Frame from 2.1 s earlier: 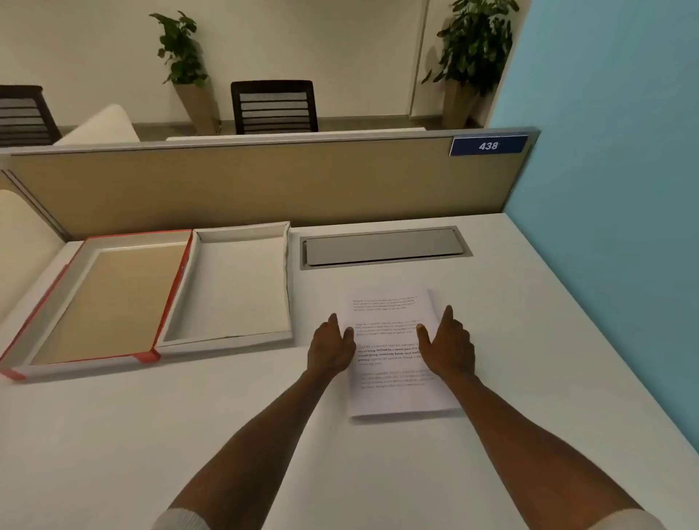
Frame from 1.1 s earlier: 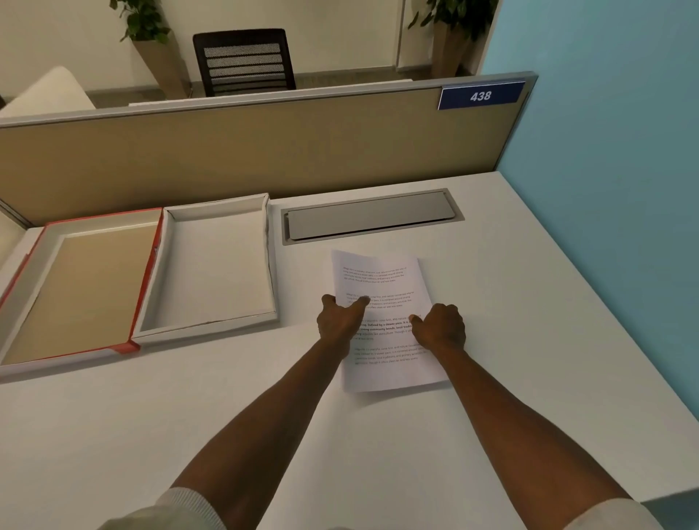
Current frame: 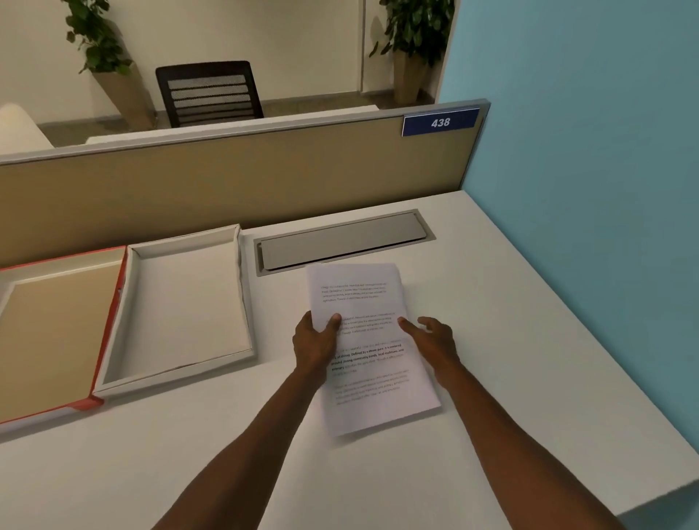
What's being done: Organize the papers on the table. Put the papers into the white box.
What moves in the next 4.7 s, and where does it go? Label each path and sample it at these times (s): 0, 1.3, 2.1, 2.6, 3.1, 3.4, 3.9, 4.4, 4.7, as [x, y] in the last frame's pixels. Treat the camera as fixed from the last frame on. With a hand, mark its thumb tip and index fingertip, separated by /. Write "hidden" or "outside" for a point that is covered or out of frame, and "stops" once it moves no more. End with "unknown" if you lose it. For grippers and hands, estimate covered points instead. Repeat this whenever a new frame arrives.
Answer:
stack of printed papers: [369, 345] [354, 337] [233, 341] [164, 292] [168, 297] [173, 298] stops
left hand: [336, 314]/[327, 315] [319, 347]/[307, 326] [202, 336]/[198, 333] [141, 300]/[139, 296] [151, 308]/[140, 300] [154, 311]/[137, 294] [159, 317]/[134, 298] [159, 316]/[144, 303] [161, 315]/[146, 301]
right hand: [399, 318]/[412, 320] [380, 351]/[396, 325] [272, 326]/[284, 317] [197, 278]/[216, 276] [194, 292]/[216, 290] [200, 293]/[222, 285] [204, 302]/[227, 275] [201, 313]/[213, 287] [198, 317]/[214, 299]

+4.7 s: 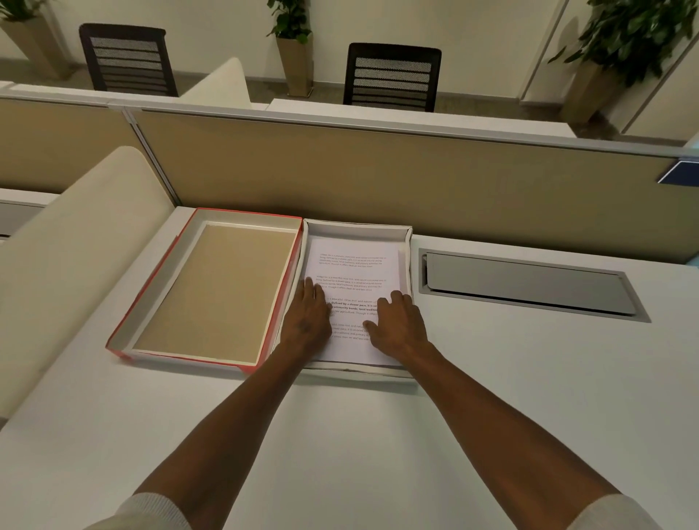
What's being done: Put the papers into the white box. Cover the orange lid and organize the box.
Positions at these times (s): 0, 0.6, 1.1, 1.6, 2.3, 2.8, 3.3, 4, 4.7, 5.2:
stack of printed papers: [353, 299] [333, 303] [333, 303] [333, 303] [333, 303] [333, 303] [333, 303] [333, 303] [333, 303] hidden
orange box lid: [214, 288] [214, 288] [214, 288] [213, 290] [191, 273] [204, 277] [188, 227] [262, 260] [361, 255] [353, 283]
left hand: [329, 305]/[317, 284] [322, 333]/[315, 318] [157, 342]/[129, 332] [135, 336]/[112, 335] [112, 313]/[93, 288] [141, 303]/[111, 278] [79, 295]/[132, 273] [157, 310]/[209, 302] [264, 271]/[272, 251] [280, 293]/[289, 281]
right hand: [364, 321]/[380, 306] [341, 342]/[356, 319] [248, 389]/[253, 347] [260, 378]/[249, 361] [162, 239]/[196, 240] [161, 224]/[160, 226] [174, 204]/[162, 198] [339, 234]/[328, 224] [440, 291]/[434, 277] [419, 311]/[421, 295]

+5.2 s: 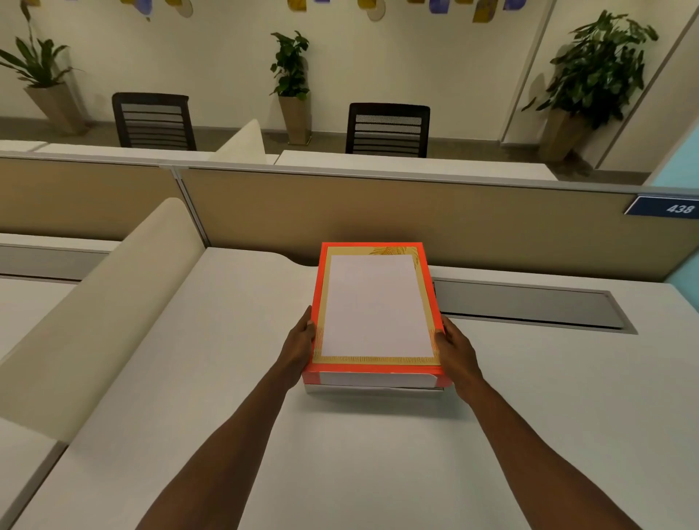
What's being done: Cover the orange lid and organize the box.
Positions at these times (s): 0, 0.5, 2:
left hand: [316, 317]/[322, 307] [315, 323]/[316, 313] [336, 342]/[315, 318]
right hand: [436, 329]/[435, 315] [431, 340]/[433, 327] [408, 354]/[430, 333]

